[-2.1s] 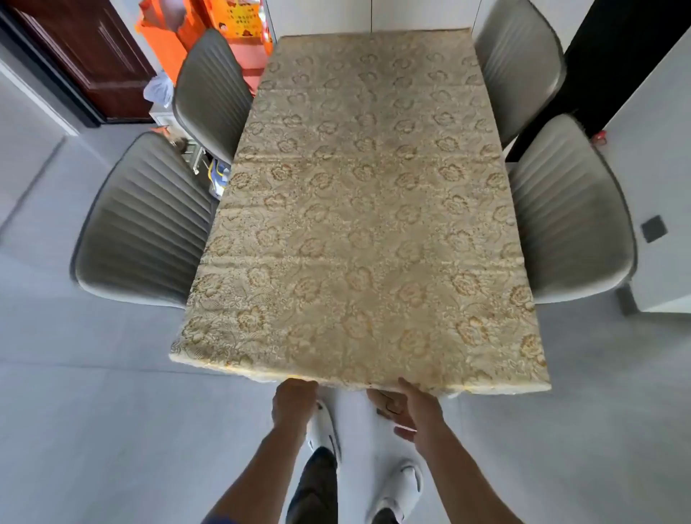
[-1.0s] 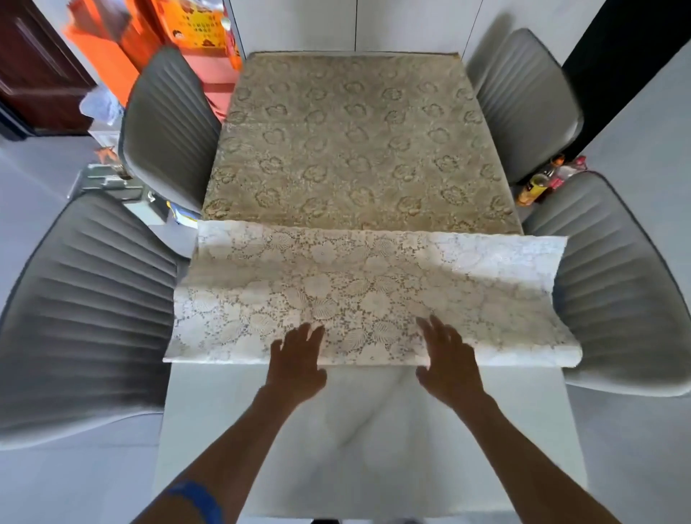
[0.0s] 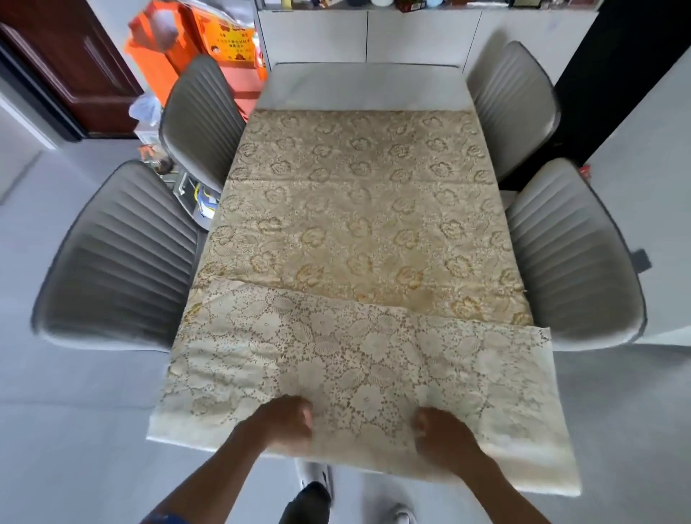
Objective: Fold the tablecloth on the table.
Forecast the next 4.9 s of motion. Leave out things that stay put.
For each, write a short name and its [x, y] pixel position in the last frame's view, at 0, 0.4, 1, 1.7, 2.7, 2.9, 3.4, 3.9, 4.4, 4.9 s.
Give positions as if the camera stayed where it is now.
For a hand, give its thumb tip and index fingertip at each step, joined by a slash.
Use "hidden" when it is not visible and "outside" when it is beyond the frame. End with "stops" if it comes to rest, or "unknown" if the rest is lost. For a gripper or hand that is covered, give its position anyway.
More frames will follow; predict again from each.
gold and cream lace tablecloth: [365, 297] [359, 281] [350, 267] [350, 226] [356, 299] [356, 285] [354, 253] [355, 265] [357, 242] [383, 234]
left hand: [301, 426]/[311, 419] [320, 331]/[328, 295] [317, 319]/[316, 312] [304, 307]/[316, 279] [310, 306]/[320, 299] [312, 269]/[320, 245] [307, 216]/[305, 215] [329, 274]/[335, 259] [424, 265]/[427, 226] [438, 269]/[436, 220]
right hand: [424, 435]/[414, 427] [413, 358]/[422, 313] [425, 339]/[418, 323] [392, 303]/[383, 272] [420, 304]/[414, 294] [428, 275]/[421, 250] [442, 228]/[445, 224] [401, 271]/[405, 256] [465, 229]/[470, 212] [487, 202]/[502, 200]

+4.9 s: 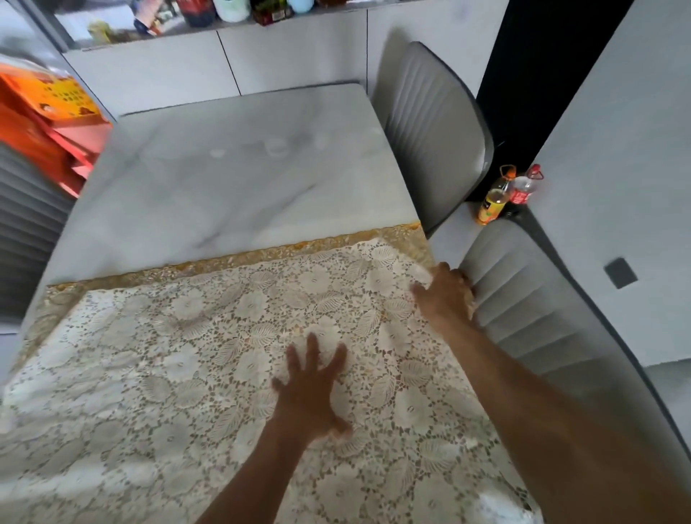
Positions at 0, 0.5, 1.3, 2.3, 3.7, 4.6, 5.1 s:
gold and cream lace tablecloth: [259, 384] [214, 413] outside hidden hidden hidden hidden
left hand: [354, 430]/[341, 338] [322, 366]/[300, 311] outside unknown
right hand: [416, 285]/[437, 275] [379, 322]/[364, 286] unknown

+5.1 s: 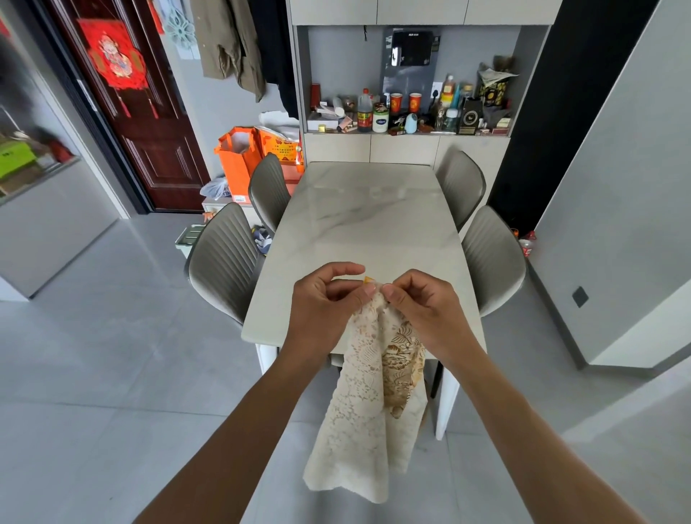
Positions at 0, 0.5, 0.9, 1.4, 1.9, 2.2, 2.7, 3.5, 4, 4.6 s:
gold and cream lace tablecloth: [367, 394] [385, 409] [383, 386] [360, 342] [331, 330] [325, 340] [307, 339] [281, 342] [283, 336] [252, 273]
left hand: [371, 289]/[365, 272] [379, 301]/[374, 302] [385, 232]/[387, 241] [329, 189]/[333, 205] [309, 164]/[315, 176] [296, 165]/[301, 177] [261, 127]/[265, 137] [159, 203]/[161, 204] [161, 198]/[166, 204] [174, 90]/[185, 94]
right hand: [383, 290]/[388, 302] [382, 296]/[390, 311] [394, 333]/[411, 314] [403, 354]/[403, 316] [359, 378]/[341, 346] [370, 351]/[371, 324] [344, 363]/[339, 334] [382, 390]/[386, 347] [411, 399]/[410, 370] [319, 415]/[318, 378]

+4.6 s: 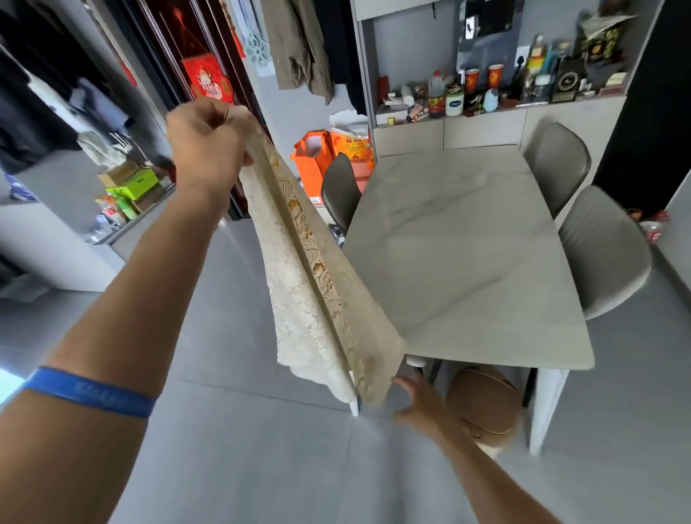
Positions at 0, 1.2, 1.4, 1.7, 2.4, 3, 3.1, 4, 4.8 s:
gold and cream lace tablecloth: [318, 281] [319, 295] [305, 294] [325, 345] [361, 386] [371, 412] [377, 423] [382, 430] [372, 428]
left hand: [243, 116]/[252, 119] [226, 88]/[239, 90] [197, 104]/[206, 110] [180, 210]/[181, 214] [230, 319]/[230, 325] [235, 351]/[238, 351] [234, 363]/[249, 363] [327, 388]/[339, 395] [352, 390]/[347, 410]
right hand: [391, 419]/[389, 381] [372, 351]/[380, 347] [408, 352]/[405, 357] [470, 354]/[466, 357] [473, 325]/[475, 344] [485, 328]/[496, 347] [460, 339]/[482, 347] [427, 370]/[428, 384] [411, 373]/[405, 384]

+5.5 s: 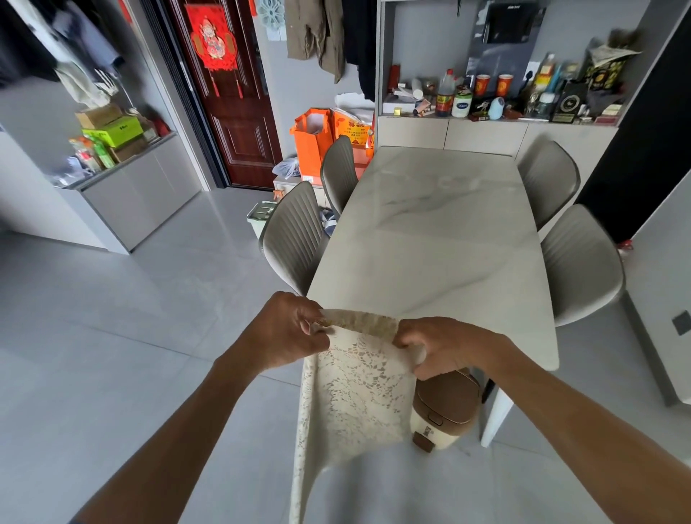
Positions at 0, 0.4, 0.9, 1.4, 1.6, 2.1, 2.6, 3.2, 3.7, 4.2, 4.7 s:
gold and cream lace tablecloth: [356, 389] [347, 366] [352, 364] [361, 360] [371, 354] [385, 341] [393, 359] [420, 327] [468, 255] [435, 155] [455, 28]
left hand: [327, 339]/[331, 337] [290, 325]/[296, 320] [255, 307]/[260, 298] [273, 298]/[278, 291] [288, 292]/[286, 286] [296, 275]/[293, 285] [293, 289]/[304, 241] [322, 218]/[320, 188] [358, 141]/[366, 99] [377, 74]/[386, 36] outside
right hand: [417, 373]/[394, 355] [433, 377]/[436, 366] [434, 319]/[451, 321] [456, 308]/[465, 306] [465, 287]/[472, 287] [491, 274]/[490, 276] [499, 290]/[500, 295] [531, 246]/[550, 256] [573, 123]/[606, 131] [507, 64]/[518, 68] outside

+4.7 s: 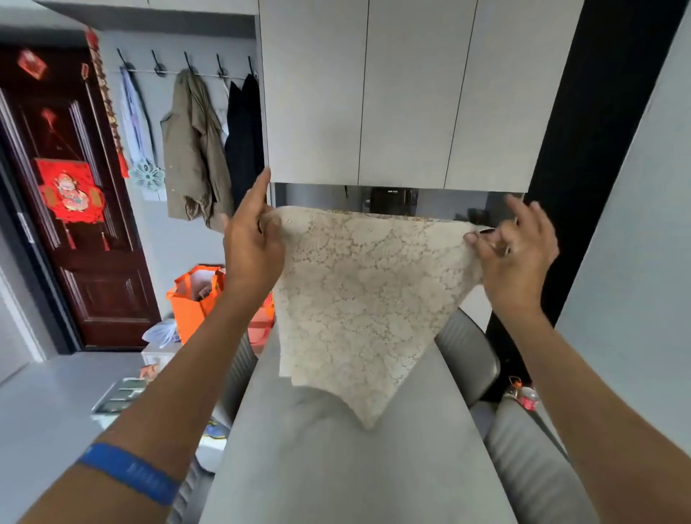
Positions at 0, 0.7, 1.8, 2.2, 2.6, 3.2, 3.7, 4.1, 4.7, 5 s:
gold and cream lace tablecloth: [365, 297] outside [356, 326] [382, 491] outside outside outside outside outside outside
left hand: [277, 225]/[269, 184] outside [271, 247]/[257, 204] outside/[279, 487] outside outside outside outside outside outside
right hand: [469, 243]/[486, 259] outside [475, 243]/[485, 256] outside outside outside outside outside outside outside

